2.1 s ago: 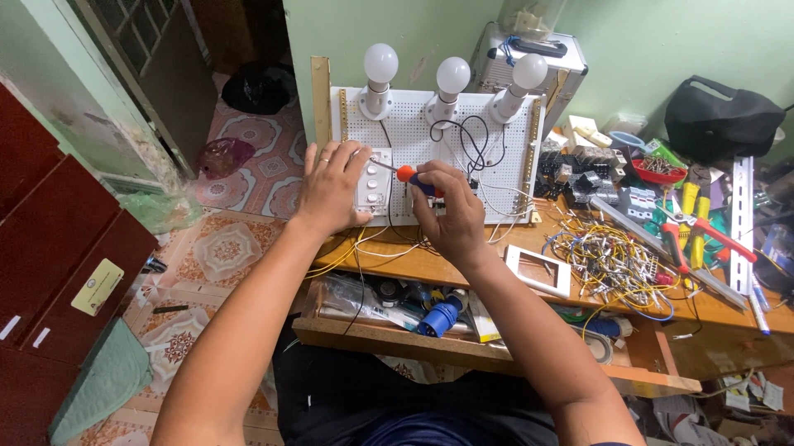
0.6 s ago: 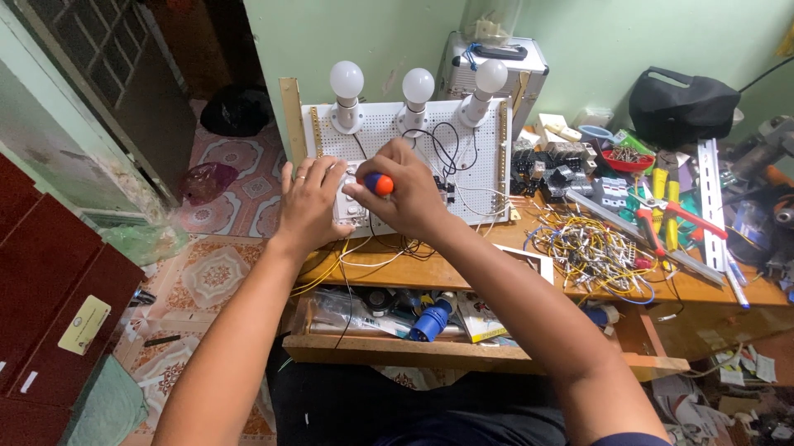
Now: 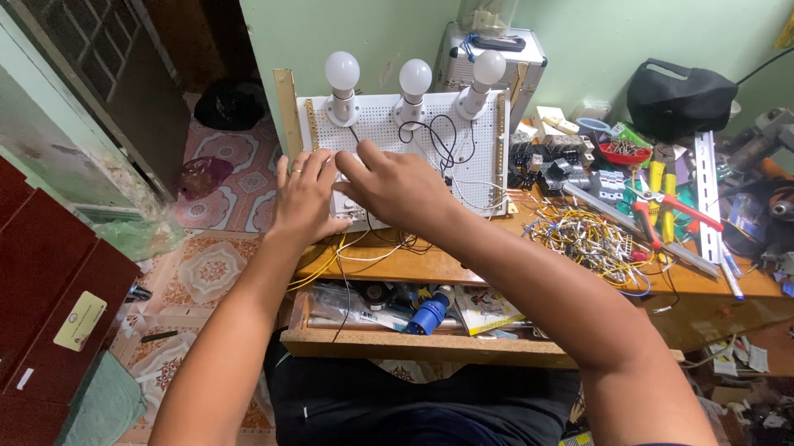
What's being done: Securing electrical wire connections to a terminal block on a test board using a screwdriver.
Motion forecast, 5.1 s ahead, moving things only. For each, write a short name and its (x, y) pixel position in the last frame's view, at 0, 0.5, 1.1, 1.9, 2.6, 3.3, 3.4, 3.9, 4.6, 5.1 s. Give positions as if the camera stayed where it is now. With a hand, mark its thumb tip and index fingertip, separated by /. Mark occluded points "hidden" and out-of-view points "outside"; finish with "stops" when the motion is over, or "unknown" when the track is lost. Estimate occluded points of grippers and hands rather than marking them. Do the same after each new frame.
right hand: (346, 182)/(344, 161) (364, 184)/(336, 162) (350, 179)/(355, 156) (363, 176)/(358, 172) (365, 174)/(355, 148) (360, 172)/(359, 139) (364, 182)/(351, 146) (356, 180)/(356, 162) (361, 187)/(363, 182) (355, 197)/(339, 167)

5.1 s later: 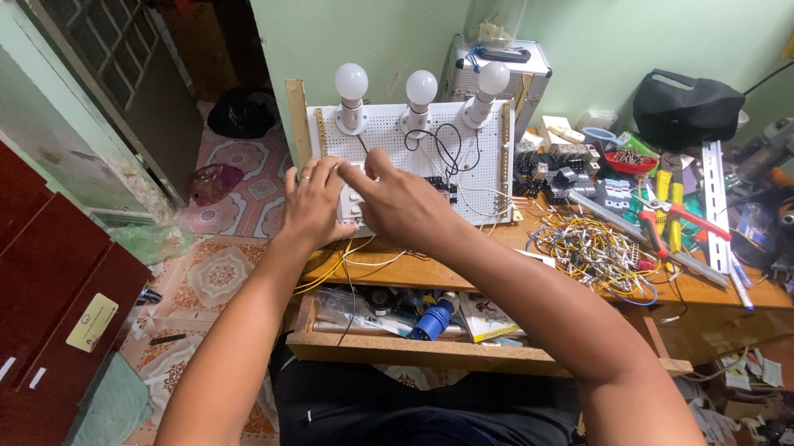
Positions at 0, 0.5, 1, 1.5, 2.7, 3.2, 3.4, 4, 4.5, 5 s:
right hand: (362, 201)/(347, 172) (362, 193)/(355, 174) (363, 180)/(356, 156) (373, 186)/(361, 171) (364, 184)/(369, 169) (366, 187)/(363, 175) (353, 194)/(361, 173) (359, 192)/(362, 164) (366, 191)/(367, 167) (366, 193)/(361, 166)

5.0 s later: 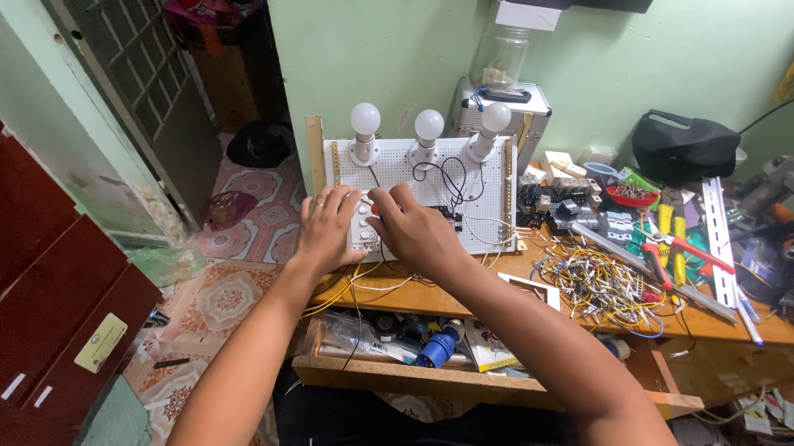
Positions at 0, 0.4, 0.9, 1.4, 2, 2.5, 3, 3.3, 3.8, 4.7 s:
right hand: (376, 220)/(373, 196) (371, 215)/(376, 194) (373, 217)/(375, 200) (374, 219)/(372, 205) (384, 222)/(370, 212) (384, 221)/(378, 209) (380, 224)/(370, 209) (387, 223)/(376, 207) (374, 219)/(377, 201) (377, 213)/(376, 188)

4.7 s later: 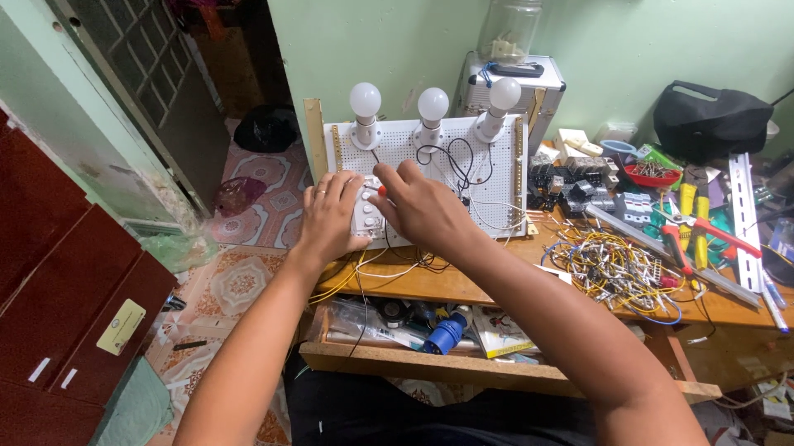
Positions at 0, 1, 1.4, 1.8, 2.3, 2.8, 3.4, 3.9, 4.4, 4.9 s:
right hand: (381, 198)/(379, 172) (381, 204)/(375, 192) (386, 207)/(381, 199) (377, 200)/(376, 182) (380, 200)/(377, 178) (382, 206)/(377, 190) (389, 201)/(376, 184) (380, 197)/(373, 177) stops

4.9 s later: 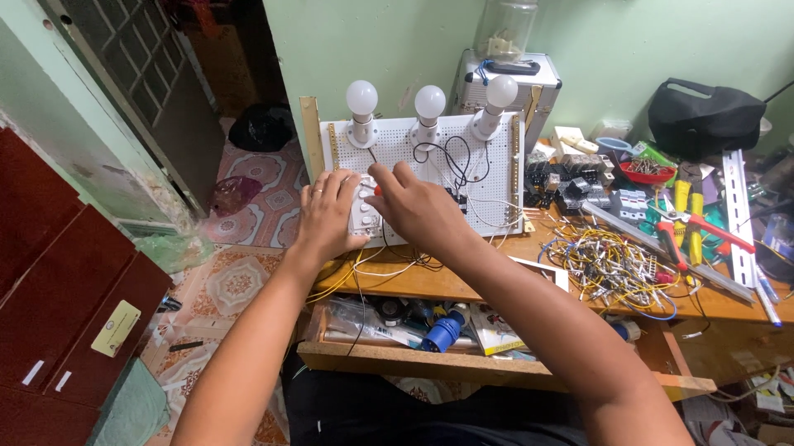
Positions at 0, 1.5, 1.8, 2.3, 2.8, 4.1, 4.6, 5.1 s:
right hand: (375, 199)/(373, 172) (381, 199)/(371, 182) (384, 202)/(375, 184) (380, 198)/(376, 180) (386, 202)/(371, 183) (381, 195)/(382, 178) (375, 194)/(385, 179) (385, 188)/(400, 177)

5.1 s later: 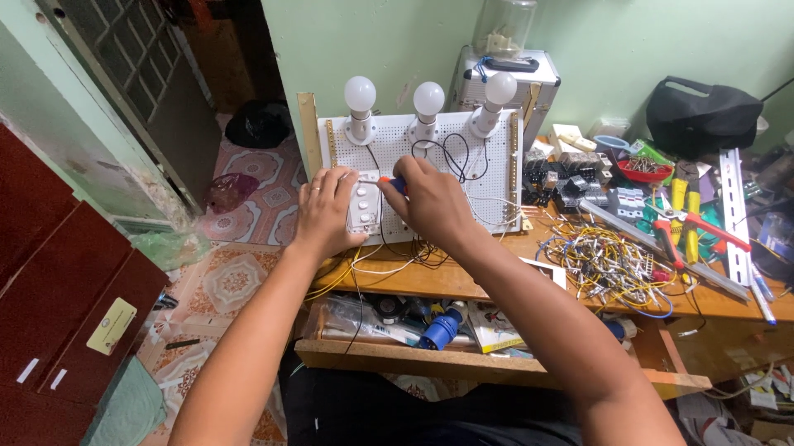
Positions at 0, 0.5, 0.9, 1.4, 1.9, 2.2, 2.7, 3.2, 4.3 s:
orange and blue screwdriver: (385, 182) (448, 248) (448, 279) (445, 279) (398, 194) (395, 194) (394, 195) (385, 193) (377, 191)
right hand: (384, 185)/(399, 174) (472, 242)/(470, 248) (469, 274)/(467, 276) (467, 273)/(466, 277) (409, 200)/(414, 192) (405, 203)/(409, 195) (404, 204)/(408, 196) (398, 203)/(393, 197) (387, 199)/(389, 193)

